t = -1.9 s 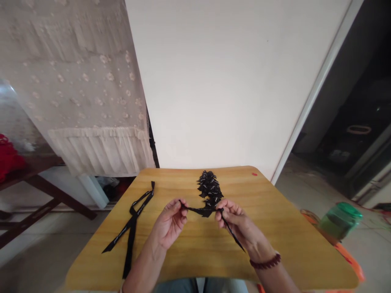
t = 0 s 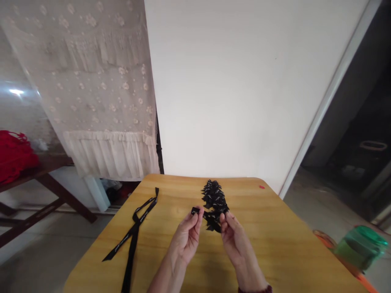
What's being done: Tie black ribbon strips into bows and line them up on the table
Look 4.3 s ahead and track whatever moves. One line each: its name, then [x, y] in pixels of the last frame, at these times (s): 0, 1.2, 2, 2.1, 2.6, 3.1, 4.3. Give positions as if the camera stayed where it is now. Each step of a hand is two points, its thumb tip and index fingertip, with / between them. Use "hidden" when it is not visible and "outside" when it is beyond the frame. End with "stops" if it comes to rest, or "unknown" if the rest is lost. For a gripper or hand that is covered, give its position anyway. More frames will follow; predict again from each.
black ribbon strip: [208, 215] [210, 227] [209, 226] [207, 224] [201, 217] stops
left hand: [196, 217]/[195, 209] [200, 221]/[201, 215] [203, 219]/[205, 218] [202, 219]/[206, 216] [197, 211]/[197, 211] [196, 211]/[199, 210] [197, 211]/[196, 211]
right hand: [224, 215]/[228, 213] [225, 219]/[227, 216] [217, 220]/[217, 219] [214, 218]/[213, 217] [206, 208]/[207, 208] stops

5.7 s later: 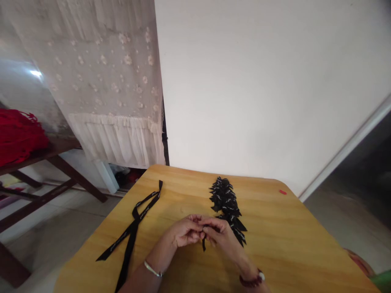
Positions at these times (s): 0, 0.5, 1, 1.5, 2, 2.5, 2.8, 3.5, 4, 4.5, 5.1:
black ribbon strip: [203, 234] [207, 229] [207, 221] [207, 226] [204, 227] [205, 227] [205, 225] [206, 222] [207, 222] [205, 224] [206, 227]
left hand: [204, 230]/[207, 226] [206, 219]/[206, 218] [207, 219]/[206, 219] [206, 220]/[207, 222] [208, 227]/[206, 221] [209, 223]/[209, 221] [208, 223]/[209, 219] [206, 221]/[207, 220] [207, 221]/[206, 220] [205, 224]/[207, 225] [207, 223]/[207, 228]
right hand: [204, 228]/[198, 223] [208, 218]/[204, 218] [208, 219]/[210, 224] [210, 221]/[210, 222] [207, 223]/[206, 226] [208, 220]/[209, 223] [208, 220]/[210, 223] [209, 220]/[207, 222] [210, 219]/[208, 221] [210, 222]/[207, 225] [208, 226]/[204, 229]

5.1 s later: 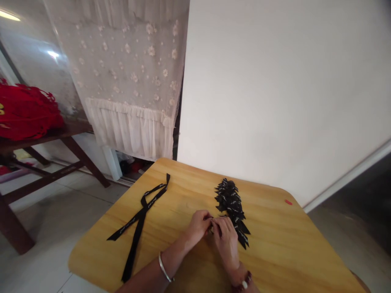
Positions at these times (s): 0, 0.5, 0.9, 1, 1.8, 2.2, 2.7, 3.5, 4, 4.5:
black ribbon strip: [212, 224] [214, 219] [214, 221] [214, 221] [213, 217] [218, 210] [216, 213] [213, 212] [213, 219] [213, 220]
left hand: [213, 220]/[213, 224] [215, 214]/[214, 218] [215, 214]/[213, 217] [214, 213]/[212, 215] [210, 207]/[210, 214] [211, 210]/[212, 204] [216, 214]/[215, 212] [212, 210]/[210, 208] [214, 210]/[213, 215] [213, 209]/[211, 215]
right hand: [215, 223]/[210, 225] [218, 223]/[214, 222] [218, 221]/[217, 223] [217, 222]/[216, 224] [221, 219]/[220, 223] [225, 216]/[227, 220] [228, 213]/[222, 218] [219, 219]/[216, 221] [219, 218]/[220, 223] [220, 219]/[220, 225]

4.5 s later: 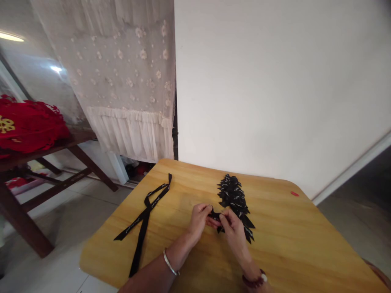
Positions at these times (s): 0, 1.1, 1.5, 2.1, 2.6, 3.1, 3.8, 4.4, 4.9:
left hand: [214, 205]/[213, 212] [210, 203]/[212, 206] [219, 216]/[218, 215] [215, 210]/[214, 210] [214, 209]/[213, 209] [214, 208]/[210, 208] [216, 207]/[215, 214] [219, 214]/[215, 215] [216, 210]/[217, 214]
right hand: [221, 214]/[222, 221] [223, 212]/[223, 216] [220, 213]/[221, 220] [216, 216]/[220, 226] [216, 218]/[220, 226] [217, 222]/[214, 223] [221, 215]/[222, 221] [225, 211]/[226, 218] [222, 211]/[222, 214]

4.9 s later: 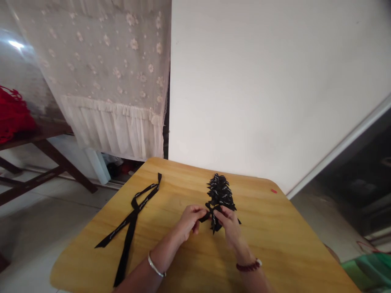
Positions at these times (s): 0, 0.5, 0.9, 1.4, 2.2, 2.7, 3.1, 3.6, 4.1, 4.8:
black ribbon strip: [210, 213] [208, 209] [206, 207] [205, 208] [210, 215] [211, 218] [210, 225] [204, 205] [209, 208] [207, 210]
left hand: [207, 209]/[208, 213] [208, 209]/[205, 211] [207, 208]/[205, 209] [206, 206]/[205, 213] [213, 216]/[207, 215] [213, 220]/[207, 219] [211, 224]/[212, 222] [208, 209]/[203, 204] [202, 200]/[202, 209] [205, 209]/[207, 206]
right hand: [214, 210]/[213, 213] [209, 206]/[213, 213] [207, 210]/[210, 218] [207, 211]/[210, 218] [211, 206]/[211, 210] [210, 202]/[209, 203] [205, 210]/[206, 214] [206, 206]/[208, 212] [209, 208]/[209, 210] [210, 211]/[209, 213]

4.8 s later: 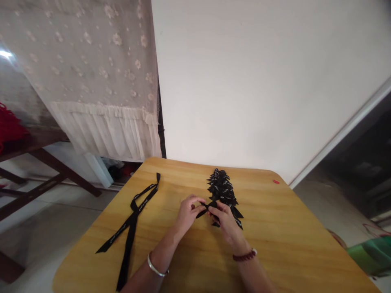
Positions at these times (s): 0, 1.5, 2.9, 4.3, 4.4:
black ribbon strip: [207, 208] [203, 203] [212, 203] [210, 218] [210, 219]
left hand: [205, 206]/[206, 203] [200, 200]/[197, 204] [199, 198]/[199, 194] [207, 217]/[203, 218] [207, 217]/[202, 221]
right hand: [209, 208]/[209, 210] [204, 208]/[207, 213] [217, 197]/[219, 204] [214, 229]/[216, 236] [215, 231]/[217, 238]

